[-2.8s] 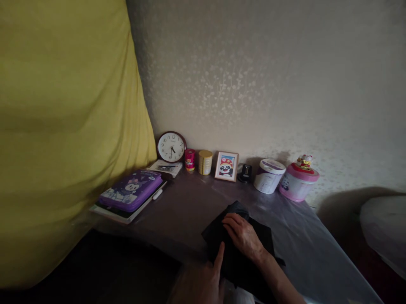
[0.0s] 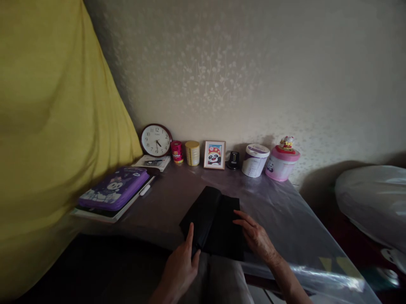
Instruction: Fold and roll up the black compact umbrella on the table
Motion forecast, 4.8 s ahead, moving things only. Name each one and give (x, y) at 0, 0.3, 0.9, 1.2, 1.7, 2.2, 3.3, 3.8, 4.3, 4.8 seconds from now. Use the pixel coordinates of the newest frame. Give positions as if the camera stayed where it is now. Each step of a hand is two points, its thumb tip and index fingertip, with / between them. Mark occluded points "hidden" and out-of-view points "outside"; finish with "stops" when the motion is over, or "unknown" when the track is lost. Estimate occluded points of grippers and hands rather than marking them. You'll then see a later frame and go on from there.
left hand: (196, 250)/(191, 224) (196, 249)/(191, 223) (197, 252)/(192, 226) (196, 252)/(190, 225) (193, 255)/(202, 226) (195, 253)/(198, 227) (196, 251)/(195, 226) stops
right hand: (245, 227)/(233, 223) (237, 218)/(228, 215) (209, 204)/(202, 203) (204, 203)/(198, 202) (201, 203)/(196, 202) (201, 205)/(196, 202) (226, 194)/(223, 192) (243, 219)/(237, 213) (241, 223)/(231, 217) (235, 221)/(223, 215)

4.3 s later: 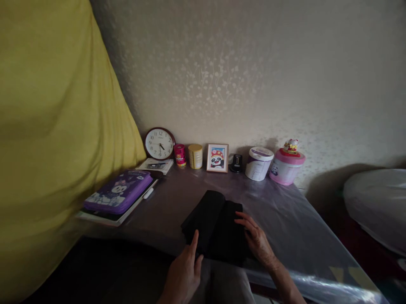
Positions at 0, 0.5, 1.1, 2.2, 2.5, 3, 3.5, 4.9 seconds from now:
left hand: (198, 255)/(196, 231) (197, 253)/(195, 231) (196, 252)/(195, 230) (204, 251)/(195, 231) (201, 242)/(196, 233) (199, 244)/(195, 234) (204, 257)/(200, 229) (199, 257)/(197, 230)
right hand: (246, 228)/(235, 222) (239, 226)/(227, 220) (222, 211)/(215, 210) (205, 206)/(200, 205) (203, 206)/(199, 205) (202, 228)/(200, 223) (202, 229)/(197, 223) (225, 196)/(221, 193)

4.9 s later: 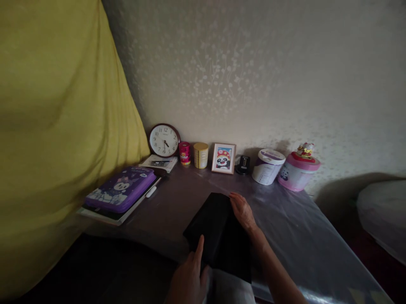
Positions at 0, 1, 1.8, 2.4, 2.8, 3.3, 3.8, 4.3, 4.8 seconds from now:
left hand: (204, 266)/(202, 236) (203, 263)/(200, 235) (201, 261)/(199, 233) (201, 261)/(199, 233) (201, 261)/(199, 233) (201, 261)/(199, 233) (202, 263)/(200, 234) (202, 269)/(192, 232) (203, 270)/(207, 239)
right hand: (232, 200)/(227, 197) (250, 233)/(242, 227) (228, 251)/(220, 247) (253, 240)/(246, 234) (254, 237)/(248, 229) (247, 235)/(241, 232) (227, 214)/(221, 213) (212, 212)/(207, 212) (214, 215)/(208, 213)

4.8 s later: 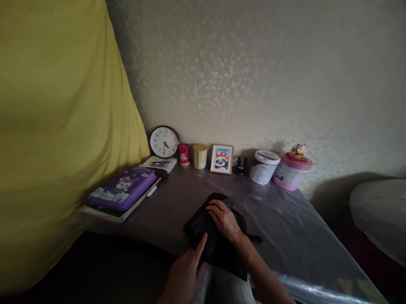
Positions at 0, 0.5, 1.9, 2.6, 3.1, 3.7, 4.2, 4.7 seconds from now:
left hand: (202, 263)/(205, 235) (201, 262)/(203, 234) (202, 254)/(201, 229) (202, 252)/(200, 228) (202, 250)/(200, 228) (202, 251)/(199, 228) (204, 250)/(198, 229) (203, 248)/(198, 227)
right hand: (212, 212)/(206, 210) (224, 210)/(219, 203) (249, 233)/(241, 225) (232, 224)/(227, 223) (222, 262)/(215, 251) (252, 246)/(242, 234) (251, 240)/(244, 231) (228, 228)/(227, 216)

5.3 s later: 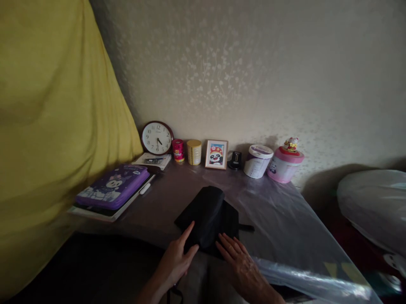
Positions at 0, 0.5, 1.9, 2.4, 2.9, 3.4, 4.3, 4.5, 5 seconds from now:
left hand: (198, 243)/(193, 223) (197, 244)/(193, 223) (196, 243)/(194, 220) (196, 245)/(199, 220) (197, 244)/(198, 220) (196, 245)/(196, 221) (194, 235)/(191, 217) stops
right hand: (227, 265)/(215, 243) (246, 255)/(230, 243) (207, 201)/(203, 200) (205, 202)/(201, 202) (219, 196)/(214, 191) (216, 198)/(211, 193) (216, 249)/(209, 243) (235, 233)/(227, 228) (239, 234)/(229, 225)

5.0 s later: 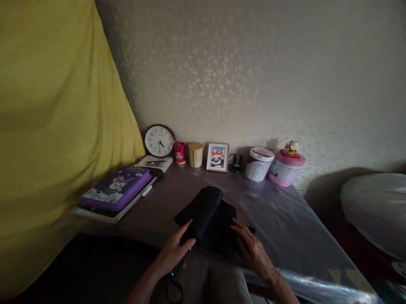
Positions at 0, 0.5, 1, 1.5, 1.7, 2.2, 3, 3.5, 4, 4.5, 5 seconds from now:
left hand: (195, 237)/(192, 220) (196, 238)/(193, 220) (196, 243)/(196, 223) (194, 245)/(187, 219) (196, 247)/(194, 218) (195, 247)/(198, 223) (195, 246)/(194, 224) (194, 244)/(193, 224) (194, 238)/(192, 222) (191, 236)/(189, 221) (191, 234)/(188, 221)
right hand: (240, 238)/(230, 228) (232, 226)/(225, 223) (218, 209)/(212, 208) (203, 207)/(199, 209) (202, 208)/(199, 209) (206, 216)/(201, 214) (222, 201)/(217, 198) (242, 227)/(234, 223) (226, 219)/(221, 213) (221, 257)/(210, 252) (240, 252)/(227, 236)

